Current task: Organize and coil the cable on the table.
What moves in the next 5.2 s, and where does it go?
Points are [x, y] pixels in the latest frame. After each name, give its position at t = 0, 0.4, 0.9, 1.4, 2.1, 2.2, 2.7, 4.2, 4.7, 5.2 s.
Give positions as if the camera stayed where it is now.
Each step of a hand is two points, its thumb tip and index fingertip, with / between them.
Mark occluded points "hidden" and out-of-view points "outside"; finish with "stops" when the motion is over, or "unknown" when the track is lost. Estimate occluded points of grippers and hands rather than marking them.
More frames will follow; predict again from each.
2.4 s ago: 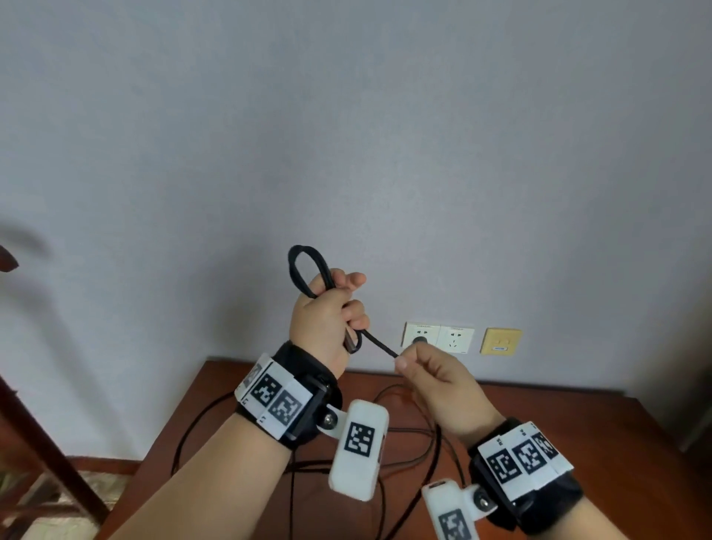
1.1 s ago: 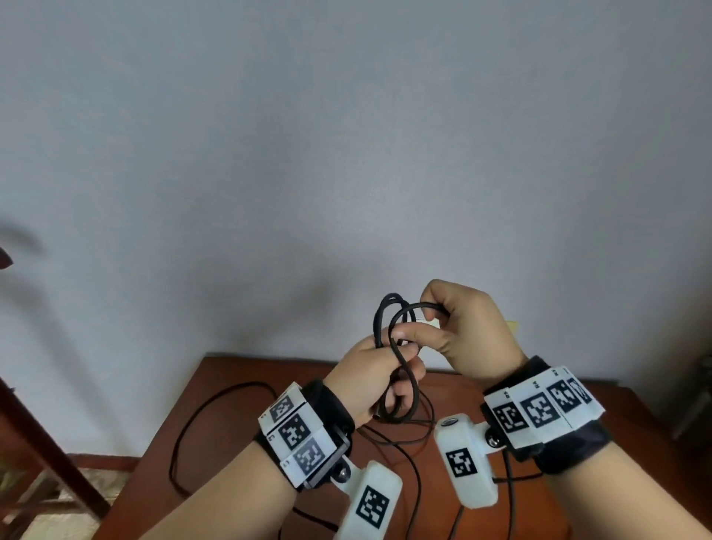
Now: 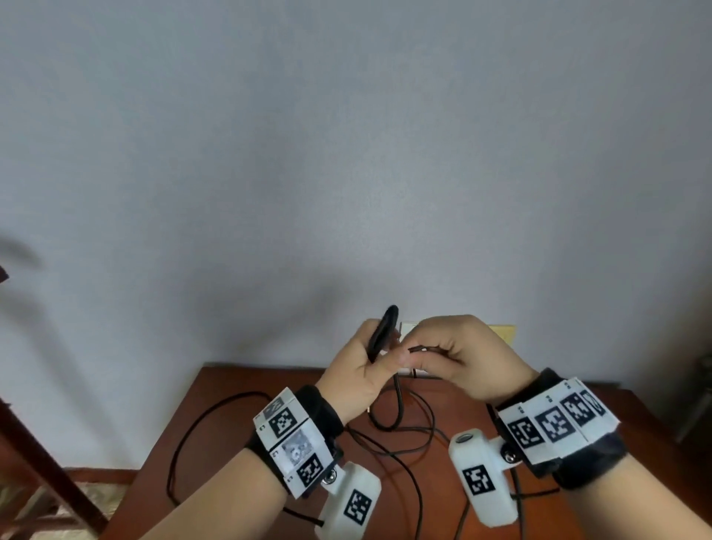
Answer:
black cable: [386, 351] [391, 361] [349, 336] [377, 344] [337, 328] [333, 325] [333, 318] [379, 355] [378, 357] [331, 320]
left hand: [415, 352]/[400, 339] [413, 372]/[433, 356] [360, 313]/[384, 320] [395, 343]/[417, 337] [360, 312]/[369, 298] [353, 313]/[359, 305] [353, 315]/[355, 314] [408, 334]/[412, 328] [395, 320]/[408, 330] [343, 301]/[360, 303]
right hand: [399, 353]/[398, 358] [394, 333]/[428, 328] [423, 364]/[439, 375] [399, 364]/[385, 374] [392, 375]/[391, 400] [396, 382]/[403, 403] [419, 391]/[389, 392] [414, 358]/[394, 350] [412, 374]/[371, 349] [402, 382]/[395, 388]

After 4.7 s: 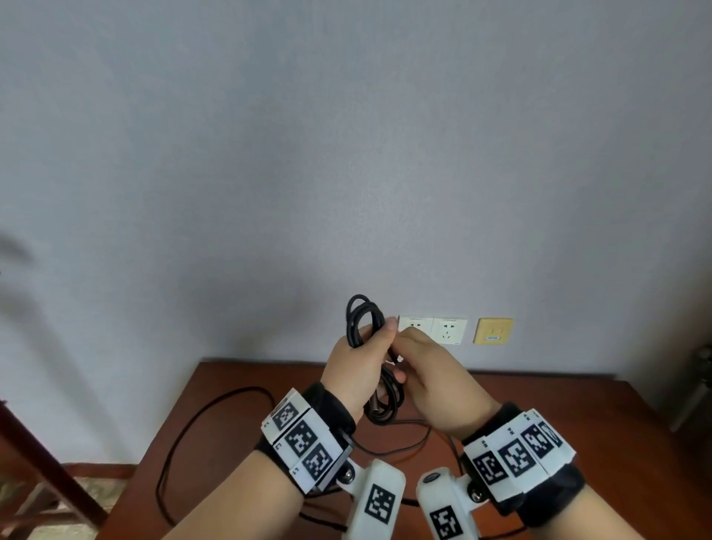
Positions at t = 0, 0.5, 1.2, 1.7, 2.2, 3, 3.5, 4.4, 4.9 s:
black cable: [375, 351] [327, 314] [340, 316] [387, 366] [371, 352] [332, 330] [374, 351] [350, 313] [318, 307]
left hand: [392, 313]/[405, 324] [339, 295]/[357, 297] [358, 306]/[378, 306] [423, 406]/[418, 385] [367, 357]/[364, 367] [367, 320]/[370, 330] [410, 319]/[416, 323] [358, 294]/[372, 282] [341, 299]/[336, 291]
right hand: [410, 368]/[368, 343] [399, 376]/[392, 382] [387, 400]/[365, 400] [386, 379]/[415, 367] [382, 347]/[375, 327] [413, 332]/[412, 350] [384, 352]/[389, 377] [386, 348]/[387, 348] [384, 374]/[390, 380]

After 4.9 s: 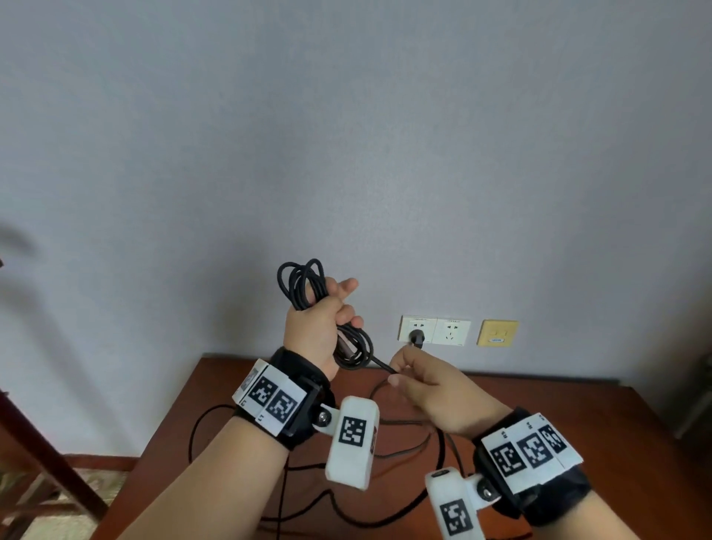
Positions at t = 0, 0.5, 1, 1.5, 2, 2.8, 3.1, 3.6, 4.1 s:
black cable: [323, 306] [299, 298] [381, 347] [362, 350] [379, 361] [349, 322] [324, 311] [306, 302] [377, 351]
left hand: [346, 299]/[341, 290] [308, 295]/[316, 287] [415, 326]/[411, 349] [382, 315]/[374, 337] [411, 331]/[425, 321] [375, 295]/[379, 283] [337, 277]/[344, 273] [326, 275]/[334, 270] [405, 306]/[405, 364]
right hand: [388, 376]/[394, 382] [425, 353]/[417, 359] [402, 338]/[389, 344] [414, 349]/[415, 342] [418, 336]/[417, 345] [387, 411]/[362, 373] [389, 391]/[388, 395] [435, 338]/[432, 335] [384, 374]/[419, 340]

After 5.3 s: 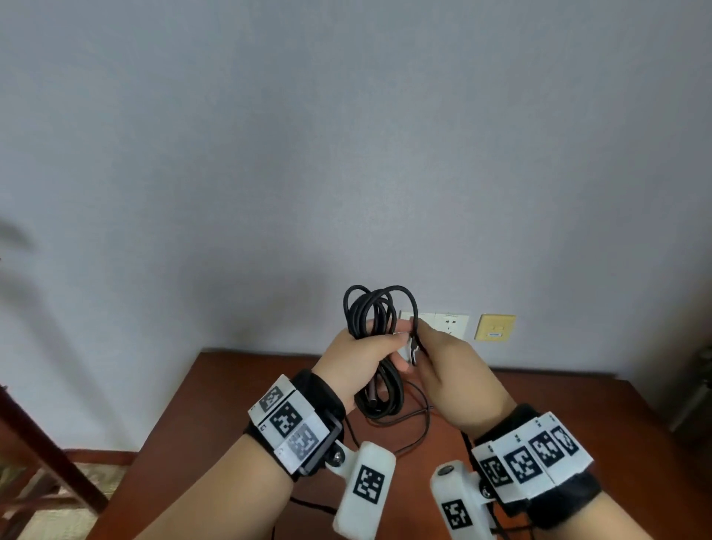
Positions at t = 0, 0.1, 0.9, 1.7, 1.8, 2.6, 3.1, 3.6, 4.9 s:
black cable: [375, 347] [375, 344] [360, 337] [304, 301] [305, 300] [385, 369] [329, 335] [367, 360] [306, 316]
left hand: [408, 334]/[413, 327] [401, 332]/[410, 329] [394, 319]/[399, 311] [324, 269]/[323, 297] [332, 273]/[327, 289] [414, 376]/[430, 375] [346, 307]/[360, 320] [403, 355]/[408, 335] [328, 288]/[334, 301]
right hand: [417, 350]/[394, 328] [417, 362]/[395, 323] [397, 376]/[404, 391] [417, 372]/[402, 366] [410, 383]/[392, 383] [387, 365]/[430, 339] [435, 365]/[438, 362] [406, 350]/[407, 357] [457, 358]/[454, 365]

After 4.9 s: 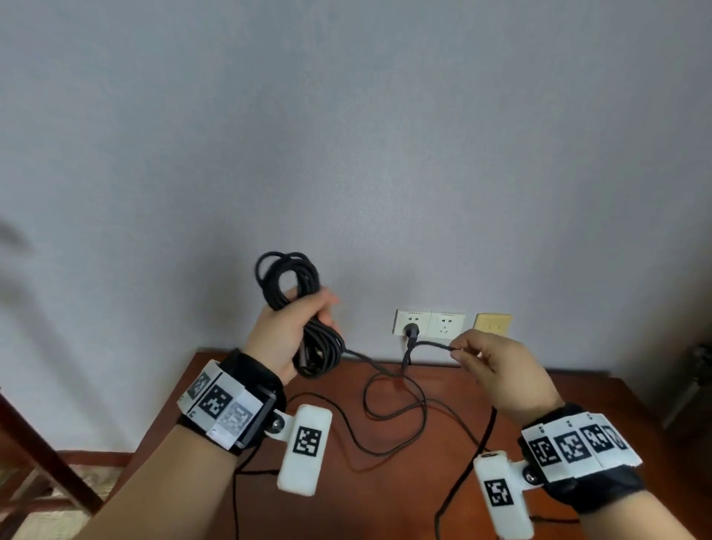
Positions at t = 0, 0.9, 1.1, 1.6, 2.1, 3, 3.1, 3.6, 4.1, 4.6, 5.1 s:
black cable: [304, 314] [315, 279] [284, 278] [284, 296] [368, 351] [322, 333] [309, 325] [373, 361] [385, 367] [358, 347] [367, 359]
left hand: [325, 286]/[332, 299] [331, 249]/[337, 256] [299, 245]/[302, 252] [304, 272]/[313, 285] [407, 328]/[392, 358] [340, 308]/[344, 316] [323, 303]/[328, 313] [394, 330]/[397, 356] [426, 366]/[420, 379] [390, 322]/[386, 335] [396, 333]/[404, 333]
right hand: [453, 356]/[450, 362] [369, 402]/[366, 369] [403, 365]/[405, 374] [422, 379]/[436, 388] [401, 355]/[415, 360] [419, 335]/[418, 345] [412, 352]/[421, 363] [417, 311]/[409, 326] [420, 315]/[430, 331] [403, 344]/[387, 334] [388, 371]/[365, 353]

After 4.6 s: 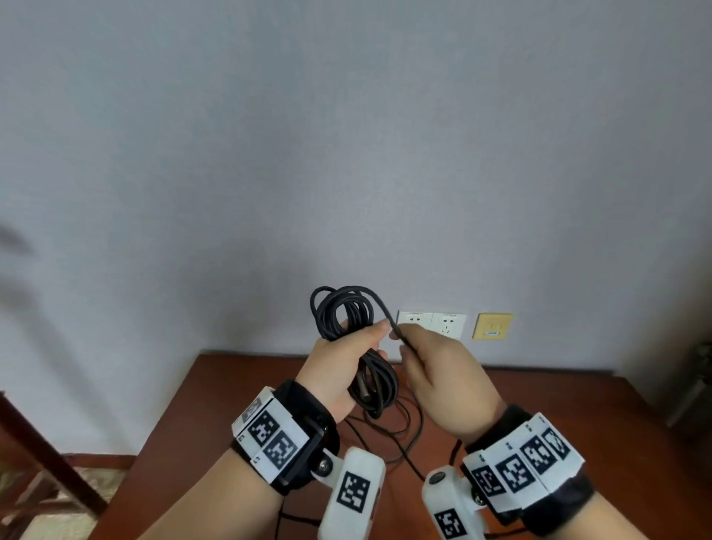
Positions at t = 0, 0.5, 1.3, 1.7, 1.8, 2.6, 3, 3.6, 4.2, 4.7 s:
black cable: [358, 347] [367, 360] [369, 350] [368, 349] [358, 340] [335, 324] [377, 365] [358, 340] [381, 366] [355, 340]
left hand: [390, 323]/[386, 335] [395, 333]/[404, 333] [397, 315]/[410, 345] [394, 320]/[400, 329] [377, 307]/[375, 332] [364, 305]/[356, 319] [424, 397]/[424, 369] [387, 337]/[377, 330] [412, 354]/[416, 345] [375, 313]/[374, 334]
right hand: [403, 344]/[387, 334] [388, 372]/[365, 354] [376, 355]/[391, 392] [378, 351]/[394, 401] [390, 348]/[380, 397] [397, 392]/[374, 392] [398, 382]/[431, 356] [430, 327]/[431, 343] [395, 315]/[400, 324] [407, 362]/[385, 364]

